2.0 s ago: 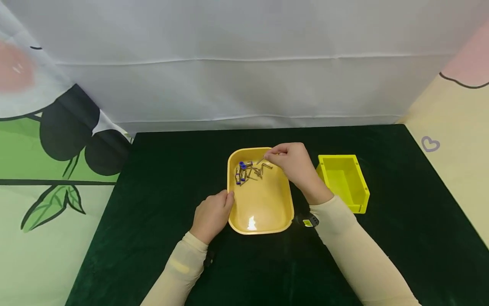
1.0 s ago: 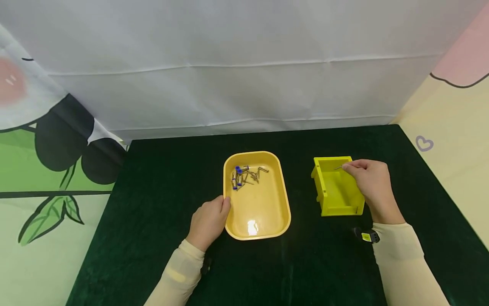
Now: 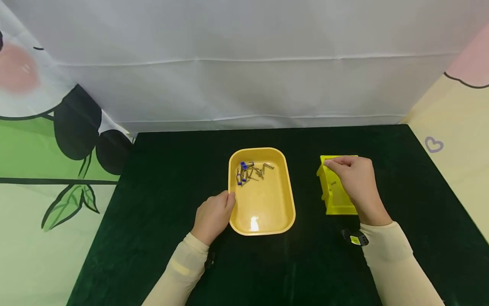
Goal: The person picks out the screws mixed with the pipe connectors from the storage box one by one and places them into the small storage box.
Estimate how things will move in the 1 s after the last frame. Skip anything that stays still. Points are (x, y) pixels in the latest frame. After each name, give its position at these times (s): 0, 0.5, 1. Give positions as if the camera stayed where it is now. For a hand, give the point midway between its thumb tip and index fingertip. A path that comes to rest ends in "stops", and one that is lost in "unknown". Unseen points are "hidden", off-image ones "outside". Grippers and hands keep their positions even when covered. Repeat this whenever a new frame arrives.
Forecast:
right hand: (320, 161) (274, 165) (249, 160)

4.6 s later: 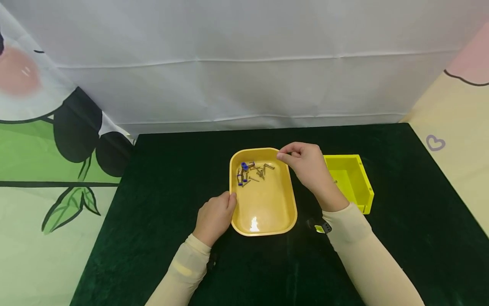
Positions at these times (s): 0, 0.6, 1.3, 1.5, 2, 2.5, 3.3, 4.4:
small silver screw: (278, 153) (307, 156) (346, 166) (348, 167) (348, 171) (334, 190) hidden hidden
right hand: (272, 155) (300, 157) (339, 165) (342, 166) (342, 168) (340, 171) (299, 165) (251, 164)

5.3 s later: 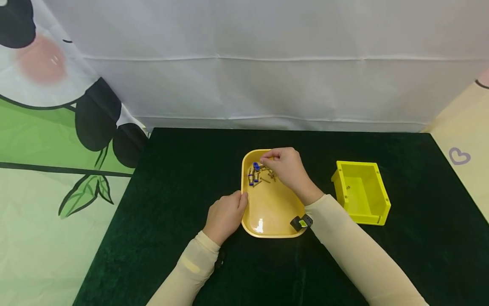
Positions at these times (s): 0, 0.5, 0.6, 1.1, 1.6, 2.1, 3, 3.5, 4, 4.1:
small silver screw: (266, 180) (266, 180) (265, 180) (263, 178) (260, 173) (259, 166) (283, 169) (306, 167) (327, 167) (332, 167)
right hand: (254, 160) (254, 173) (254, 174) (257, 178) (253, 172) (254, 164) (279, 169) (300, 166) (320, 167) (325, 168)

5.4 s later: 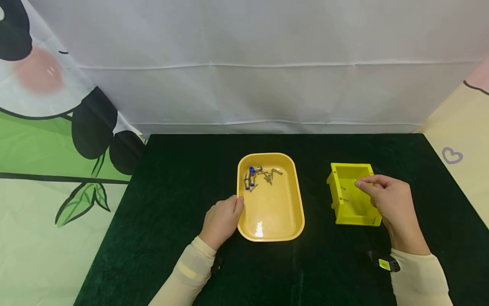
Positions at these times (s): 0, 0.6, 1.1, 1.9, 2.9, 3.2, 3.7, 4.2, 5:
right hand: (351, 180) (309, 172) (279, 170) (252, 172) (243, 180) (243, 185) (244, 189) (247, 188) (248, 178)

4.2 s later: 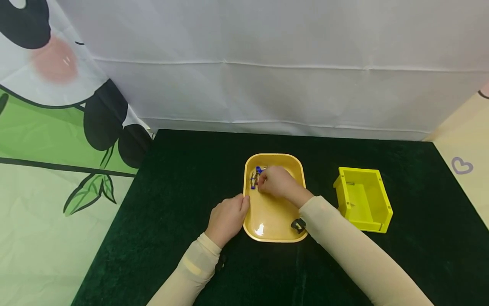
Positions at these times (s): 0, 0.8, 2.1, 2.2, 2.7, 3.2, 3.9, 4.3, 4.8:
small silver screw: (259, 187) (261, 177) (321, 181) (327, 180) (353, 184) (351, 201) stops
right hand: (252, 187) (255, 177) (315, 181) (320, 179) (347, 181) (352, 186) (317, 175) (289, 174) (268, 173)

